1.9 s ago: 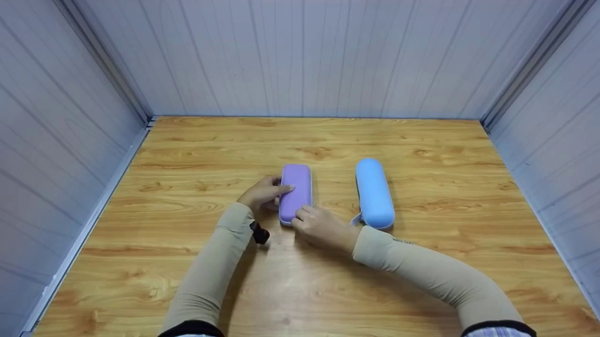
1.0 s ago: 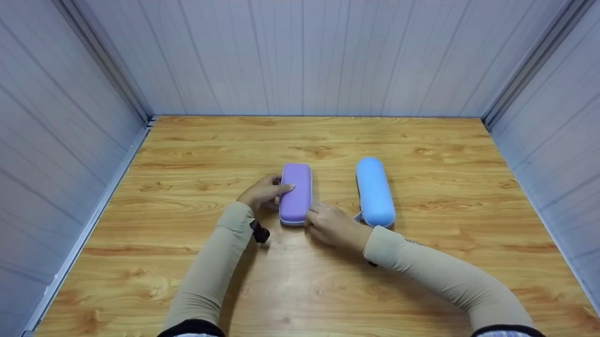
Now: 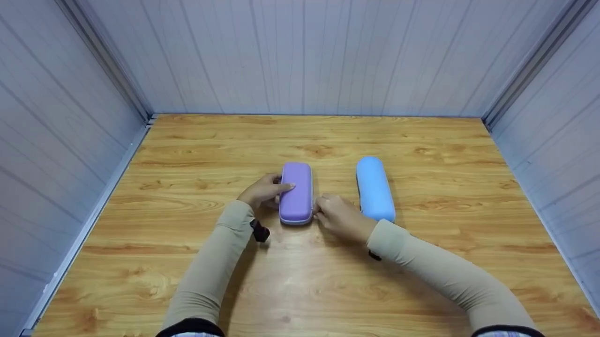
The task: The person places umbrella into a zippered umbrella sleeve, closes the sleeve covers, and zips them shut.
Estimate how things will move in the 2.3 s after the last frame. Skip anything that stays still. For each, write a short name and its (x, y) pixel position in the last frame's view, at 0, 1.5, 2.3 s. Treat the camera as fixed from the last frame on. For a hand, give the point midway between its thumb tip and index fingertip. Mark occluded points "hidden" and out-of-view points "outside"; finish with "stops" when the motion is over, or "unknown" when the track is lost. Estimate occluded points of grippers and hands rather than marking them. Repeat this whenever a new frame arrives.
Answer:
right hand: (312, 213) (314, 213) (340, 198)

